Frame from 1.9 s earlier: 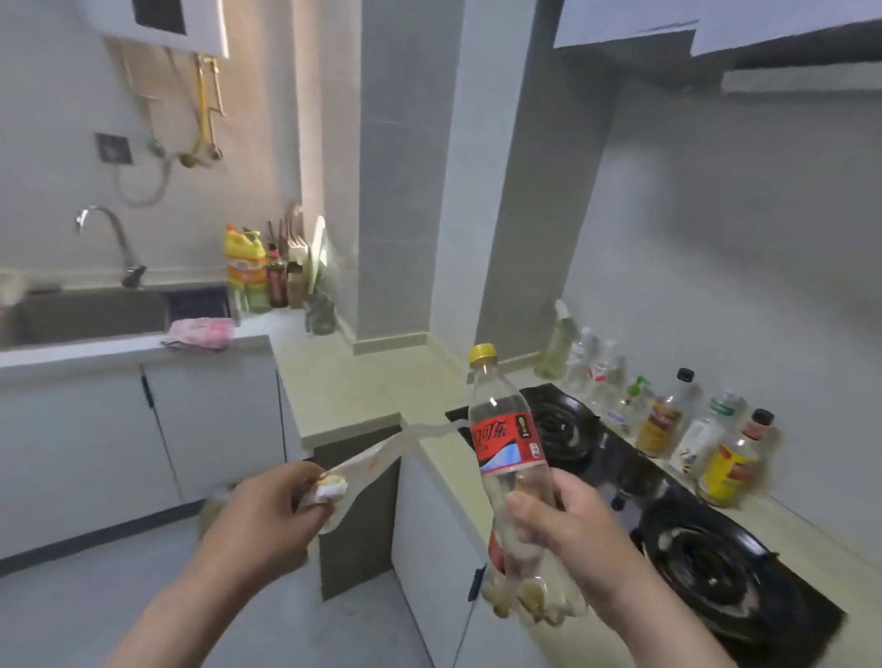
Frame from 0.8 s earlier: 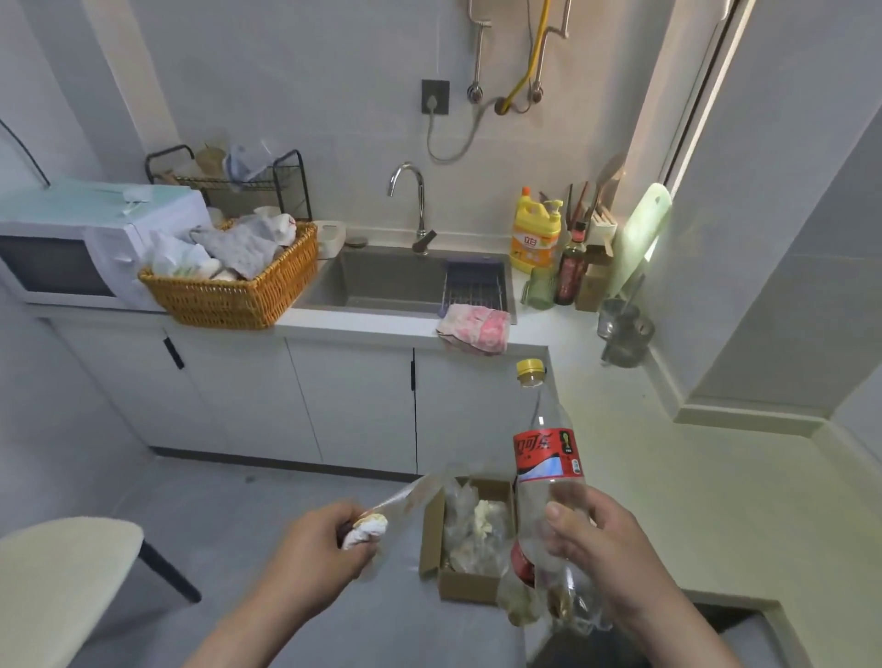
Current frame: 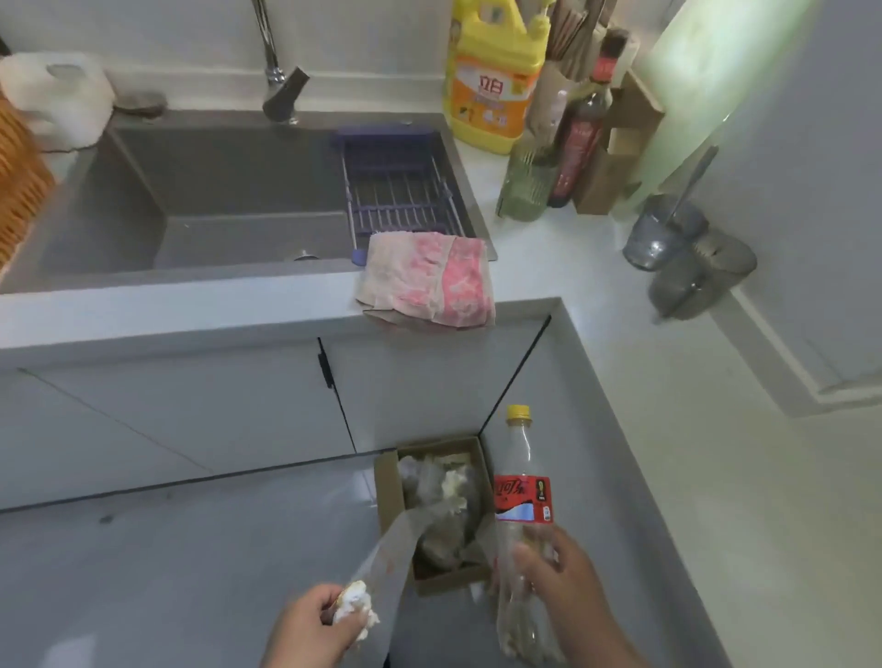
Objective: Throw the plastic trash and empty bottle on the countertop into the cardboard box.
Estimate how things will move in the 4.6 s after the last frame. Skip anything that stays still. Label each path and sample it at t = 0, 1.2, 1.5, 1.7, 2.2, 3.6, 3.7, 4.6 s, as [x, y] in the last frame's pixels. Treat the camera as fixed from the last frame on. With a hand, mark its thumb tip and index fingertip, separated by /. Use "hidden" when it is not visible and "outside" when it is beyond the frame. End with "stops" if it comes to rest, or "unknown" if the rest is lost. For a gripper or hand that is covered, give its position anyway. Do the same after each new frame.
clear cola bottle with red label and yellow cap: [524, 521] [475, 486] [481, 514] [475, 511] [468, 511] [468, 511] hidden hidden
crumpled clear plastic wrap with white tissue: [379, 576] [431, 509] [431, 516] [430, 518] [429, 505] hidden hidden hidden
left hand: [369, 621]/[362, 614] [427, 514]/[424, 499] [432, 525]/[428, 504] [436, 531]/[429, 506] [430, 505]/[424, 474] unknown
right hand: [503, 553]/[511, 533] [456, 492]/[461, 489] [461, 522]/[472, 510] [457, 526]/[472, 512] [460, 495]/[460, 484] unknown

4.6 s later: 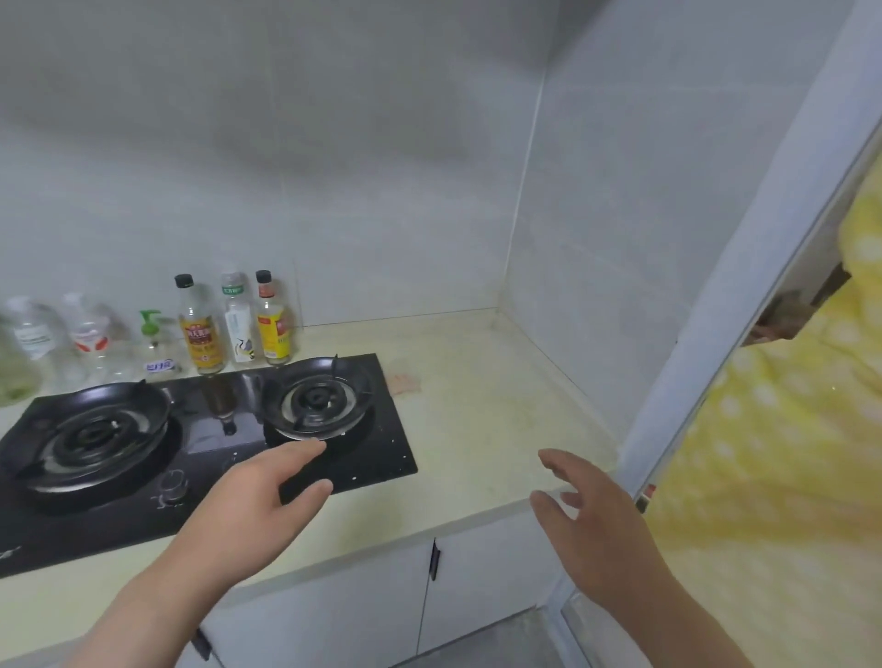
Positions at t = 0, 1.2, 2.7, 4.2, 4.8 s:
small translucent wrapper with orange marks: [401, 383] [401, 383] [403, 385] [434, 658] hidden
left hand: [327, 481]/[328, 436] [420, 366]/[410, 352] [388, 368]/[392, 370] outside unknown
right hand: [534, 486]/[533, 444] [520, 362]/[510, 349] [486, 370]/[478, 363] [468, 513]/[437, 511] outside

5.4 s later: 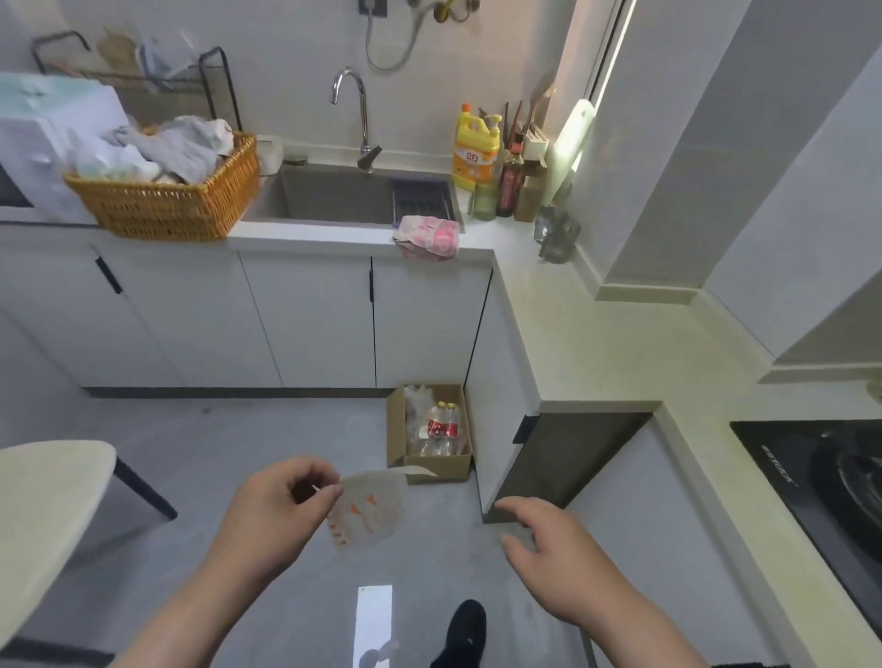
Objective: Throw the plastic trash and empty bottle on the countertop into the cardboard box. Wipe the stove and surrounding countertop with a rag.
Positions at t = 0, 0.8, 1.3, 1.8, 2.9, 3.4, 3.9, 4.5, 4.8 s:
small translucent wrapper with orange marks: [367, 507] [398, 303] [390, 309] [419, 390] [432, 355] hidden hidden hidden hidden
left hand: [337, 488]/[343, 481] [373, 309]/[377, 302] [373, 310]/[377, 301] [405, 389]/[407, 386] [418, 342]/[419, 343] [413, 241]/[412, 245] [400, 195]/[399, 202] [411, 196]/[419, 196] [418, 216]/[427, 219]
right hand: [503, 529]/[491, 495] [481, 327]/[472, 318] [443, 325]/[449, 325] [436, 397]/[441, 397] [442, 346]/[442, 339] [442, 261]/[447, 255] [450, 219]/[453, 213] [442, 208]/[449, 209] [446, 216]/[458, 220]

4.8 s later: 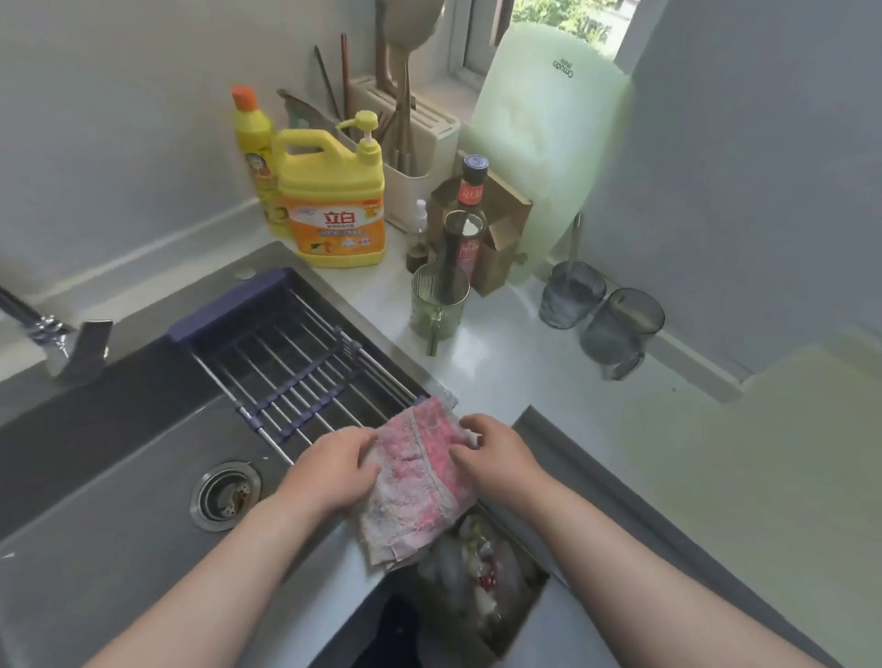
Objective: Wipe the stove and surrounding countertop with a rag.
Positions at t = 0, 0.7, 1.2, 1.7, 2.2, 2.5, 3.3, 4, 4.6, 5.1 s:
pink and white rag: [415, 478] [435, 509] outside outside hidden outside outside outside outside outside
left hand: [373, 458]/[381, 436] [447, 532]/[464, 516] outside unknown
right hand: [455, 443]/[458, 413] [524, 494]/[501, 445] outside unknown

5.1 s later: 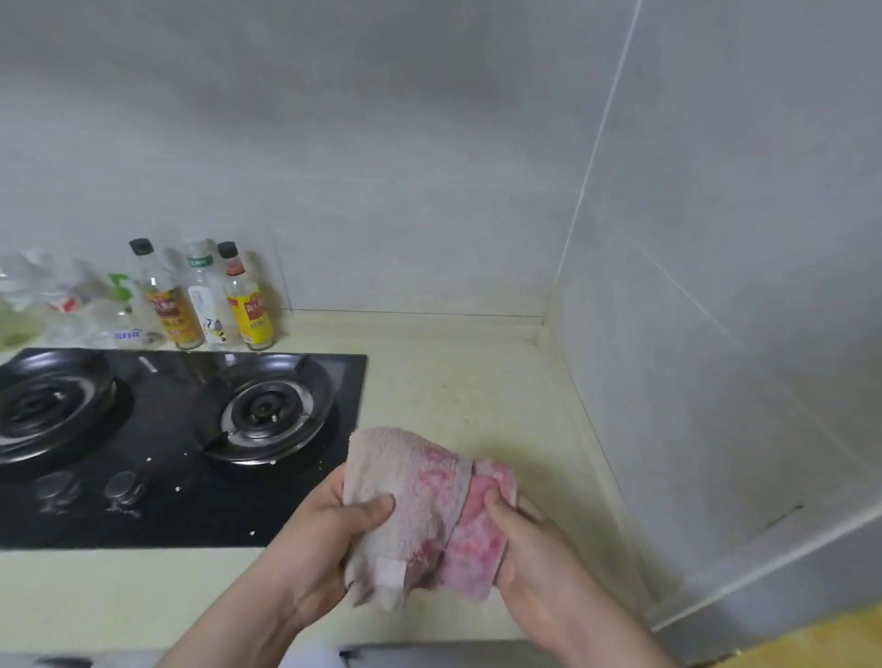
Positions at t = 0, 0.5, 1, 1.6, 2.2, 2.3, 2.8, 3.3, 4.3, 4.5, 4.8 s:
pink and white rag: [425, 514] [421, 570] [388, 544] [401, 545] [428, 567] [451, 577] [549, 612] [561, 604] [565, 598] [566, 592] [559, 575]
left hand: [393, 514]/[406, 486] [375, 556]/[329, 487] [346, 551]/[355, 491] [364, 527]/[367, 516] [400, 539]/[400, 516] [418, 552]/[420, 526] [516, 599]/[511, 589] [536, 593]/[523, 587] [525, 656]/[535, 602] [522, 657]/[537, 596] [519, 633]/[533, 576]
right hand: [479, 494]/[458, 487] [472, 547]/[495, 462] [434, 557]/[414, 503] [450, 546]/[449, 542] [470, 570]/[472, 542] [491, 577]/[510, 545] [601, 596]/[603, 586] [613, 586]/[613, 589] [585, 607]/[594, 552] [584, 595]/[595, 543] [578, 569]/[587, 522]

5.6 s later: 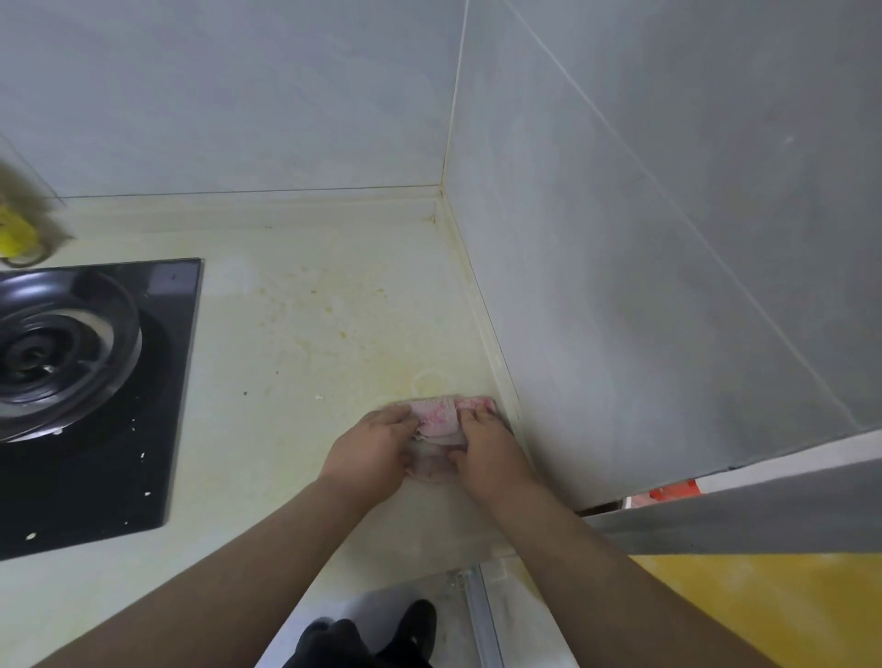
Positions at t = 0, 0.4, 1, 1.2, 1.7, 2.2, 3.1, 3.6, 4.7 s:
pink and white rag: [436, 434] [429, 415] [420, 392] [410, 387] [414, 381] [415, 359] [402, 316] [396, 287] [390, 235]
left hand: [403, 453]/[422, 411] [397, 440]/[415, 408] [395, 405]/[394, 397] [393, 408]/[389, 387] [378, 419]/[393, 386] [381, 388]/[396, 358] [385, 336]/[386, 317] [375, 301]/[379, 290] [369, 242]/[373, 236]
right hand: [452, 440]/[465, 393] [445, 421]/[459, 377] [444, 375]/[448, 375] [428, 363]/[439, 361] [415, 360]/[452, 341] [422, 342]/[453, 324] [414, 299]/[440, 283] [409, 270]/[431, 257] [406, 223]/[414, 216]

